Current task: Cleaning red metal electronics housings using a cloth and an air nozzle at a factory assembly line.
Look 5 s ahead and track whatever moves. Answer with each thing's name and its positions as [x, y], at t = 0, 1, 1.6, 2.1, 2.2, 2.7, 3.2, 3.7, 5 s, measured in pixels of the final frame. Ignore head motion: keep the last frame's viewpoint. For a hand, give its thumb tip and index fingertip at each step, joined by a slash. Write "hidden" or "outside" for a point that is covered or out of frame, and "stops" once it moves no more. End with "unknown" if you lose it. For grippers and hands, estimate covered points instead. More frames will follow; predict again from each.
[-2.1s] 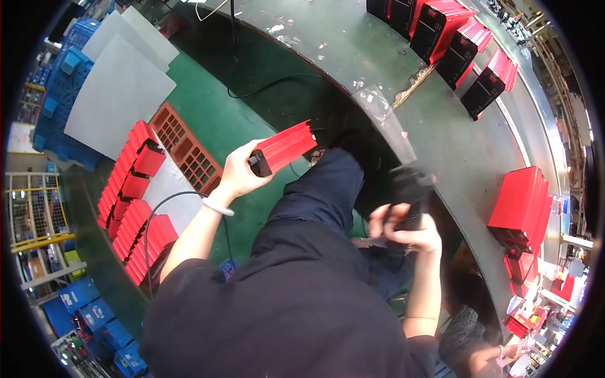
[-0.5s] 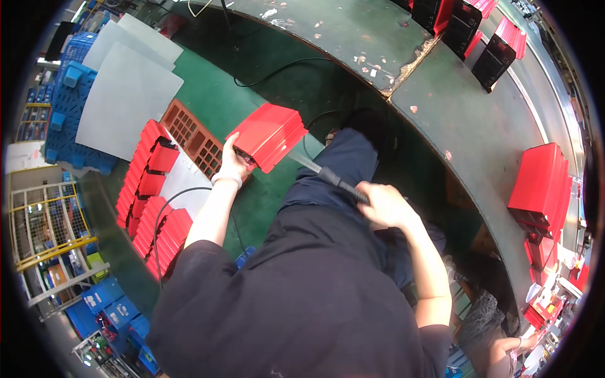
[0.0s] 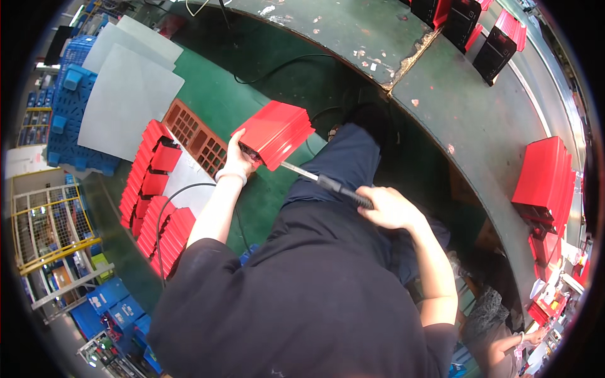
red finned metal housing: [274, 134] [337, 110] [357, 104] [403, 101] [405, 101] [421, 101] [421, 115] [413, 113] [420, 113]
black air blow gun: [336, 187] [502, 117] [508, 121] stops
dark gray cloth: hidden hidden [460, 152] [472, 146] [470, 145] [393, 167] [379, 226] [459, 129] [486, 131]
left hand: [244, 129]/[255, 131] [291, 95]/[310, 99] [301, 85]/[330, 89] [349, 78]/[382, 90] [352, 78]/[386, 90] [365, 79]/[394, 86] [366, 81]/[393, 91] [365, 81]/[391, 90] [372, 79]/[396, 89]
right hand: [361, 209]/[361, 200] [500, 120]/[502, 123] [473, 149]/[481, 131] [484, 139]/[495, 112] [474, 134]/[493, 112] [423, 170]/[421, 163] [391, 234]/[393, 217] [462, 156]/[473, 141] [483, 154]/[488, 139]

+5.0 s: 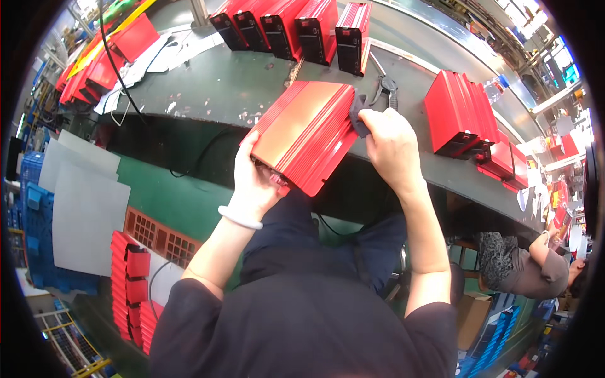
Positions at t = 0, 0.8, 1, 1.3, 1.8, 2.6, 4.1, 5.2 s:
red finned metal housing: [304, 135] [311, 134] [310, 133] [312, 138] [305, 130] [307, 114] [300, 105] [308, 120]
dark gray cloth: [359, 114] [372, 139] [338, 165] [334, 183] [364, 189] [330, 175] [317, 188] [381, 132]
left hand: [256, 131]/[280, 127] [261, 128]/[285, 125] [261, 128]/[283, 125] [263, 131]/[283, 130] [255, 129]/[278, 125] [254, 113]/[277, 111] [241, 122]/[265, 104] [249, 130]/[273, 115]
right hand: [369, 132]/[363, 119] [362, 165]/[364, 157] [331, 192]/[327, 178] [330, 218]/[327, 207] [379, 170]/[374, 175] [318, 192]/[322, 186] [312, 175]/[303, 170] [371, 120]/[372, 114]

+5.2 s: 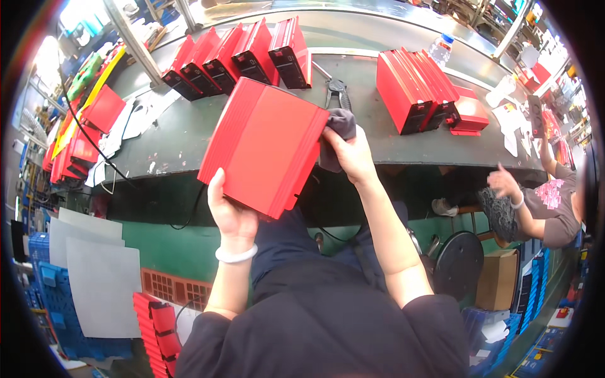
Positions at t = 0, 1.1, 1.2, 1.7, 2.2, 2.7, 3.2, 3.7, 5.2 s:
red finned metal housing: [265, 146] [265, 157] [264, 160] [256, 176] [272, 228] [277, 233] [288, 222] [276, 233] [273, 235]
dark gray cloth: [337, 134] [276, 192] [296, 149] [371, 166] [319, 194] [292, 209] [231, 236] [306, 168] [313, 174]
left hand: [215, 172]/[234, 152] [233, 174]/[239, 155] [236, 171]/[241, 153] [235, 214]/[223, 178] [262, 253]/[248, 216] [282, 255]/[267, 223] [277, 256]/[268, 233] [270, 256]/[256, 220] [265, 260]/[254, 225]
right hand: [324, 127]/[323, 121] [300, 184]/[284, 168] [311, 159]/[301, 132] [376, 156]/[369, 153] [319, 188]/[317, 181] [297, 211]/[298, 206] [247, 242]/[240, 234] [311, 157]/[306, 155] [318, 179]/[320, 178]

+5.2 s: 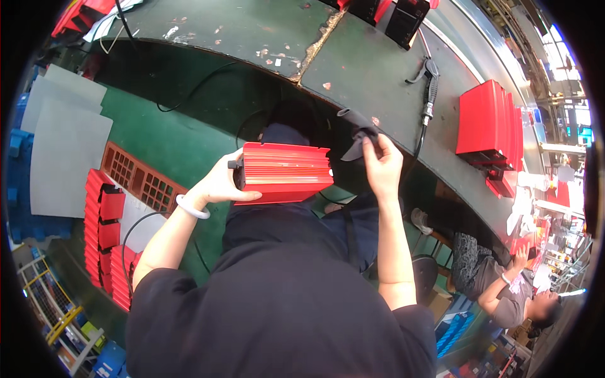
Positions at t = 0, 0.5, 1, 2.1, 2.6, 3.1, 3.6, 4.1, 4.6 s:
red finned metal housing: [283, 173] [285, 177] [298, 180] [287, 169] [278, 158] [280, 153] [294, 160] [302, 166] [298, 162]
dark gray cloth: [358, 132] [322, 148] [302, 82] [388, 98] [545, 131] [522, 110] [530, 126] [505, 234] [560, 183]
clear plastic bottle with blue cap: [527, 117] [527, 117] [527, 117] [527, 117] [527, 117] [515, 119] [519, 128] [535, 247] [549, 145]
left hand: [262, 197]/[264, 150] [269, 204]/[274, 160] [275, 209]/[283, 166] [263, 193]/[268, 154] [253, 178]/[258, 139] [262, 173]/[261, 130] [279, 179]/[279, 137] [284, 185]/[288, 143] [280, 178]/[285, 140]
right hand: [361, 141]/[363, 140] [322, 168]/[330, 174] [303, 107]/[317, 120] [416, 97]/[406, 91] [555, 134]/[553, 135] [520, 104]/[529, 107] [536, 121]/[536, 129] [517, 235]/[514, 231] [569, 187]/[565, 180]

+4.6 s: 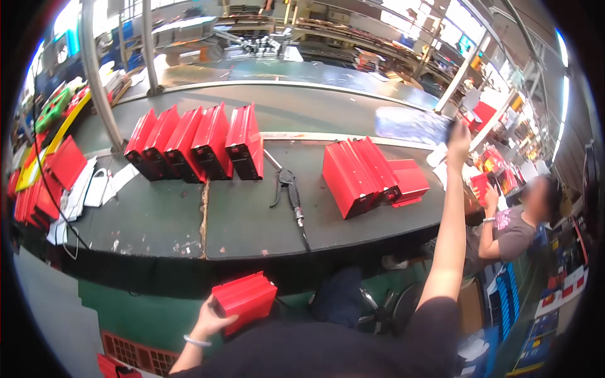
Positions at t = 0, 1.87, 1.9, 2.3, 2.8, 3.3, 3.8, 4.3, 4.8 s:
red finned metal housing: [244, 301] [227, 311] [229, 310] [230, 310] [235, 310] [236, 310] [234, 309] [237, 311] [234, 319]
dark gray cloth: [451, 131] [235, 278] [237, 278] [261, 274] [250, 283] [254, 283] [261, 273] [257, 277] [272, 278]
clear plastic bottle with blue cap: [411, 126] [377, 129] stops
left hand: [238, 317]/[227, 290] [221, 327]/[209, 300] [221, 327]/[209, 299] [221, 327]/[210, 301] [226, 327]/[217, 300] [227, 328]/[218, 301] [226, 328]/[214, 300] [229, 329]/[219, 299] [226, 344]/[211, 312]
right hand: [459, 123]/[454, 122] [249, 284]/[242, 283] [250, 284]/[243, 283] [262, 272]/[258, 269] [251, 281]/[244, 277] [252, 282]/[248, 279] [258, 273]/[253, 270] [257, 283]/[250, 278] [276, 271]/[273, 266]

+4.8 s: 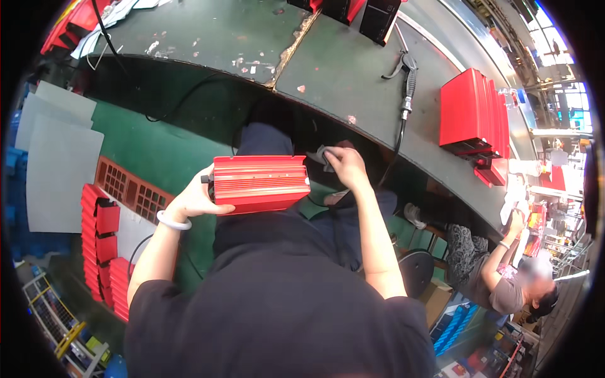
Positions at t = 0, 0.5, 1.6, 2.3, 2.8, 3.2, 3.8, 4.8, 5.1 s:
red finned metal housing: [259, 183] [263, 183] [269, 182] [266, 190] [269, 187] [277, 200] [270, 197] [280, 204] [283, 202]
dark gray cloth: [322, 157] [321, 158] [308, 155] [331, 173] [318, 172] [315, 186] [331, 184] [324, 177] [321, 176]
left hand: [234, 210]/[236, 163] [238, 211]/[241, 164] [246, 202]/[254, 158] [239, 219]/[241, 174] [242, 216]/[244, 174] [251, 220]/[255, 188] [246, 221]/[251, 188] [258, 224]/[266, 188] [261, 221]/[269, 187]
right hand: [331, 152]/[330, 145] [322, 160]/[332, 156] [321, 170]/[322, 167] [341, 165]/[332, 169] [330, 189]/[320, 177] [329, 198]/[316, 185] [335, 185]/[330, 180] [329, 200]/[327, 190] [331, 196]/[329, 188]

